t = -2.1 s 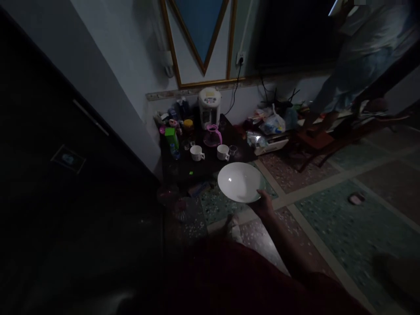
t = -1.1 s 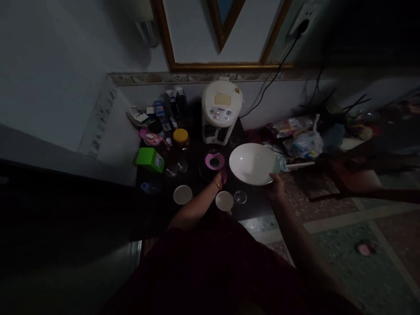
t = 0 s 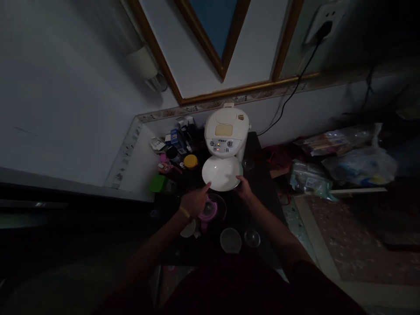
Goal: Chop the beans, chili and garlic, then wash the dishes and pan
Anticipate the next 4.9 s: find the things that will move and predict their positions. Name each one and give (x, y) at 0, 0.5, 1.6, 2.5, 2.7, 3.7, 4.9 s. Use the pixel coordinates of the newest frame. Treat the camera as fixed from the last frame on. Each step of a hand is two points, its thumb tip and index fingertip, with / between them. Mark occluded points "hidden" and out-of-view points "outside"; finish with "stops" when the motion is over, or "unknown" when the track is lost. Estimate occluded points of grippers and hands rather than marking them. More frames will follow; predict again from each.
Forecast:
white ceramic bowl: (222, 172) (226, 174) (227, 176) (229, 178) stops
left hand: (208, 198)/(210, 188) (218, 166)/(226, 150) (222, 158)/(229, 143) stops
right hand: (236, 177)/(234, 173) (235, 176)/(234, 172) (240, 181)/(238, 177) (241, 185)/(240, 180) stops

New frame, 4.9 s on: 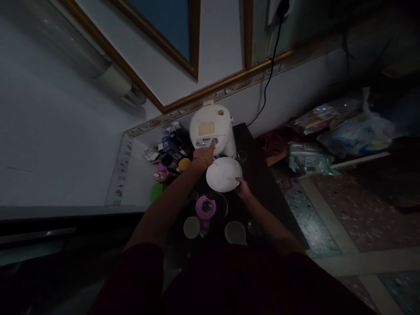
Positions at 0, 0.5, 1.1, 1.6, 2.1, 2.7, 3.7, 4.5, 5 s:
white ceramic bowl: (224, 174) (224, 175) (225, 174) (224, 173) (223, 173) (222, 172) (222, 169) (232, 182) (255, 241)
left hand: (211, 156)/(214, 140) (212, 157)/(214, 139) (210, 157)/(214, 139) (210, 157)/(214, 140) (210, 157)/(214, 140) (211, 157)/(213, 140) (170, 223)/(176, 215) unknown
right hand: (236, 179)/(236, 174) (235, 180)/(235, 174) (235, 180)/(236, 173) (235, 180)/(236, 175) (234, 180)/(234, 174) (234, 181)/(234, 174) (234, 178)/(234, 171) (248, 191)/(245, 181) (284, 250)/(267, 231)

